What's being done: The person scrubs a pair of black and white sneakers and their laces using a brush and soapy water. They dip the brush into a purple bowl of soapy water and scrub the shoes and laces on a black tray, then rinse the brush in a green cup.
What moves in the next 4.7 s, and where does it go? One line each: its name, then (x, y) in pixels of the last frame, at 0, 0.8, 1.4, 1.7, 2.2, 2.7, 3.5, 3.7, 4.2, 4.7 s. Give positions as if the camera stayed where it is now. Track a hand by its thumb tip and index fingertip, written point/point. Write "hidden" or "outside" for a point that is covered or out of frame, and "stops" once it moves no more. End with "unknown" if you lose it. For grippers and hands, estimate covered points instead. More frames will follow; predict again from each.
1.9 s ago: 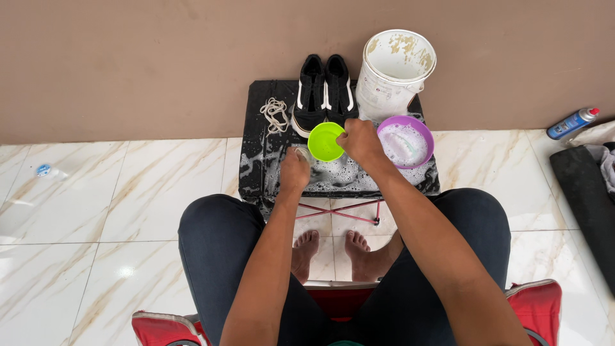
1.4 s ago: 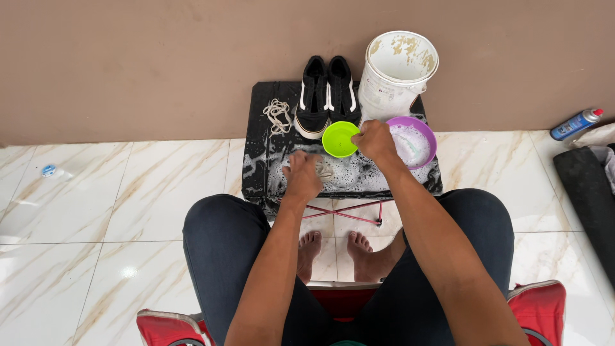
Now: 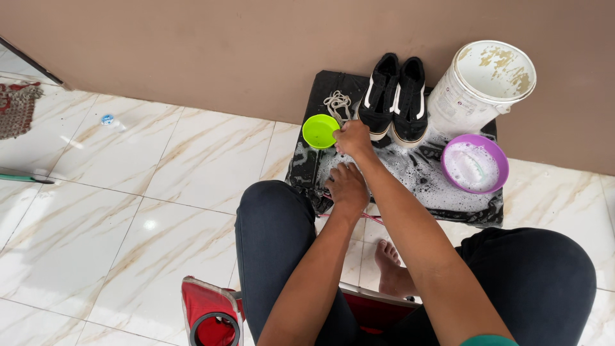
white shoelace: (338, 170) (370, 177) (365, 181) (373, 180) (381, 179) (385, 172) (391, 151) (395, 151) (402, 139) (384, 161)
left hand: (357, 184)/(351, 172) (362, 183)/(362, 171) (351, 186)/(356, 172) (359, 176)/(363, 167) (363, 171)/(366, 167) (387, 180)/(383, 174) (390, 149)/(390, 145) (395, 148)/(395, 143) (406, 154)/(406, 145) (375, 163)/(377, 162)
right hand: (336, 133)/(336, 138) (460, 146)/(468, 139) (376, 184)/(371, 171) (380, 189)/(379, 178) (395, 186)/(395, 180) (387, 175)/(389, 170) (390, 159)/(390, 158) (386, 158)/(384, 155) (398, 145)/(392, 138) (390, 167)/(391, 163)

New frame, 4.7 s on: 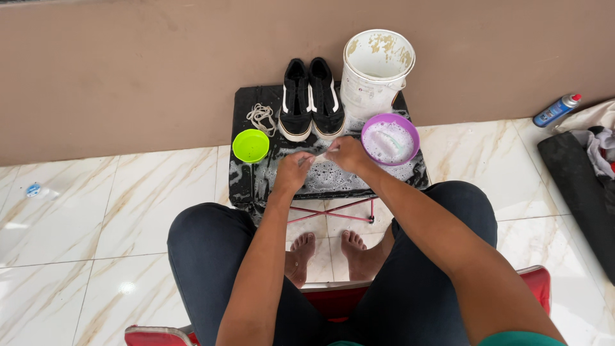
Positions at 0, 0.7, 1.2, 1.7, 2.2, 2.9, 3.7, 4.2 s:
white shoelace: (320, 154) (309, 164) (313, 163) (317, 164) (314, 164) (317, 161) (312, 163) (302, 167)
pale green and white scrub brush: (389, 142) (387, 147) (383, 143) (332, 142) (331, 144) (337, 144) (328, 144) (311, 153)
left hand: (312, 158)/(315, 156) (287, 168)/(279, 164) (304, 171)/(301, 159) (308, 169)/(308, 165) (303, 168)/(305, 168) (300, 169)/(300, 169) stops
right hand: (326, 158)/(326, 154) (378, 143)/(386, 134) (380, 128)/(391, 125) (327, 145)/(337, 142) (321, 147)/(333, 146) (330, 147)/(338, 142) (322, 145)/(331, 137) (301, 155)/(309, 149)

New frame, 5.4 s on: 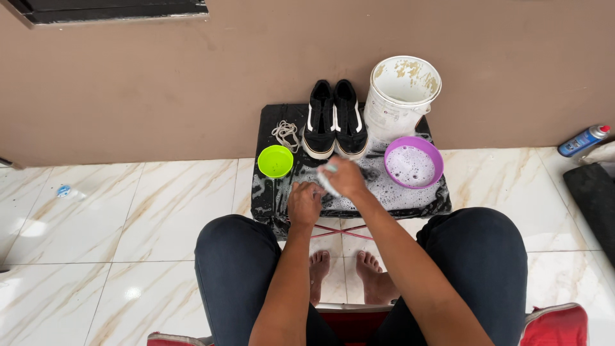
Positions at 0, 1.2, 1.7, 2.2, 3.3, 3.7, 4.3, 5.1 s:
white shoelace: (322, 190) hidden hidden (333, 180) (322, 190) (332, 177) (328, 196) (327, 182)
pale green and white scrub brush: (328, 179) (331, 181) (326, 180) (343, 165) (330, 182) (342, 164) (370, 200) (344, 170)
left hand: (320, 193)/(321, 193) (321, 188)/(318, 191) (322, 192)/(318, 193) (324, 194)/(323, 194) (323, 198)/(318, 196) (336, 184)/(325, 195) (325, 180)/(319, 178) (317, 188)/(318, 188)
right hand: (321, 173)/(324, 171) (321, 173)/(325, 169) (319, 181)/(323, 176) (339, 174)/(342, 163) (319, 184)/(328, 181) (336, 163)/(346, 158) (353, 185)/(363, 180) (338, 174)/(346, 171)

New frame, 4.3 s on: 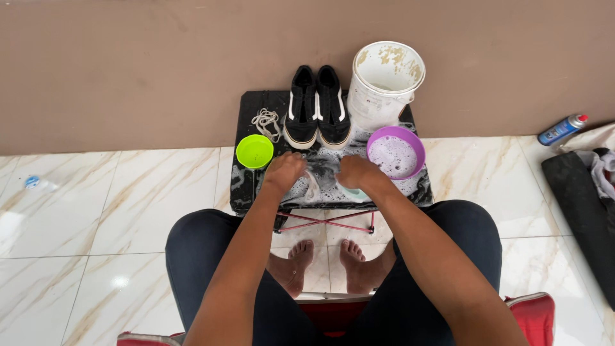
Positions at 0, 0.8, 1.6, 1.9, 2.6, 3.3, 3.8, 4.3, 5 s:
white shoelace: (310, 186) (309, 172) (303, 172) (303, 173) (314, 171) (314, 174) (316, 173) (302, 172) (324, 172)
pale green and white scrub brush: (352, 190) (324, 161) (313, 165) (311, 164) (329, 145) (326, 152) (329, 149) (314, 174) (344, 165)
left hand: (307, 170)/(301, 168) (298, 178)/(299, 178) (304, 175)/(300, 179) (307, 172)/(303, 179) (306, 175)/(304, 178) (307, 178)/(303, 180) (308, 180)/(305, 181) (307, 183)/(303, 182) (315, 167)/(309, 165)
right hand: (334, 175)/(345, 171) (319, 164)/(327, 161) (306, 168)/(312, 163) (304, 167)/(310, 163) (320, 150)/(330, 146) (319, 160)/(323, 152) (319, 153)/(330, 151) (303, 171)/(307, 163) (333, 152)/(341, 149)

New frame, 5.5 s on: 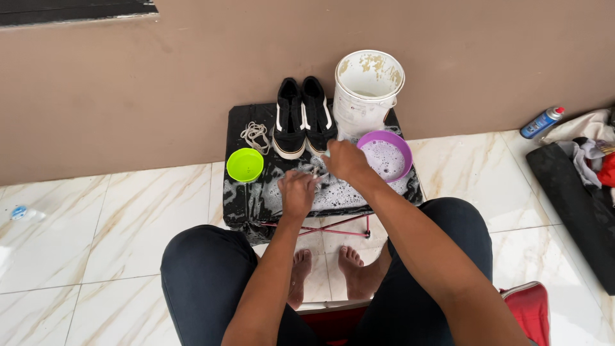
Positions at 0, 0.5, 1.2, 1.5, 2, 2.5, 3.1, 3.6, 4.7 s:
white shoelace: (315, 173) (316, 174) (302, 168) (299, 163) (304, 177) (315, 181) (316, 181) (301, 182) (302, 181)
pale green and white scrub brush: (325, 157) (374, 158) (384, 158) (384, 158) (384, 158) (380, 158) (378, 135) (311, 173) (311, 159)
left hand: (319, 179)/(317, 180) (318, 187)/(307, 178) (295, 159)/(300, 158) (302, 158)/(311, 150) (293, 173)/(290, 171) (299, 187)/(298, 182) (302, 184)/(297, 175) (303, 183)/(300, 185) (299, 182)/(296, 188)
right hand: (323, 158)/(331, 153) (368, 147)/(379, 146) (342, 161)/(344, 142) (302, 177)/(311, 162) (321, 177)/(318, 177) (381, 157)/(384, 151) (371, 141)/(379, 115) (304, 176)/(313, 168) (297, 162)/(307, 154)

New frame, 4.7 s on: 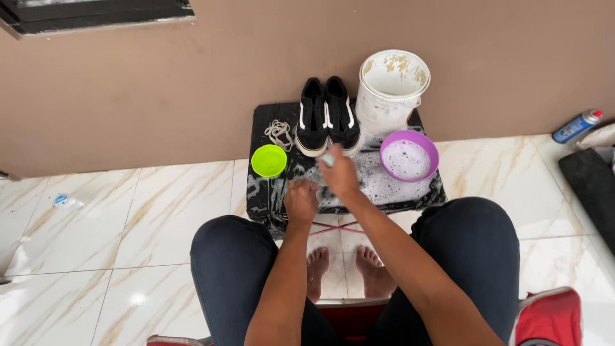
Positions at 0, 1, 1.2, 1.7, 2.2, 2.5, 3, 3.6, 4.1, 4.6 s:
white shoelace: (318, 183) (315, 185) (323, 180) (318, 189) (325, 177) (327, 183) (319, 200) (318, 181) (308, 185) (311, 184)
pale green and white scrub brush: (328, 161) (322, 173) (338, 158) (330, 164) (343, 153) (354, 149) (352, 154) (343, 201) (316, 180) (318, 177)
right hand: (314, 163)/(323, 155) (312, 179)/(320, 167) (326, 161)/(335, 155) (319, 162)/(328, 158) (334, 151)/(342, 148) (346, 144)/(352, 141) (342, 149)/(345, 147) (330, 186)/(332, 191) (308, 181)/(314, 172) (311, 181)/(317, 176)

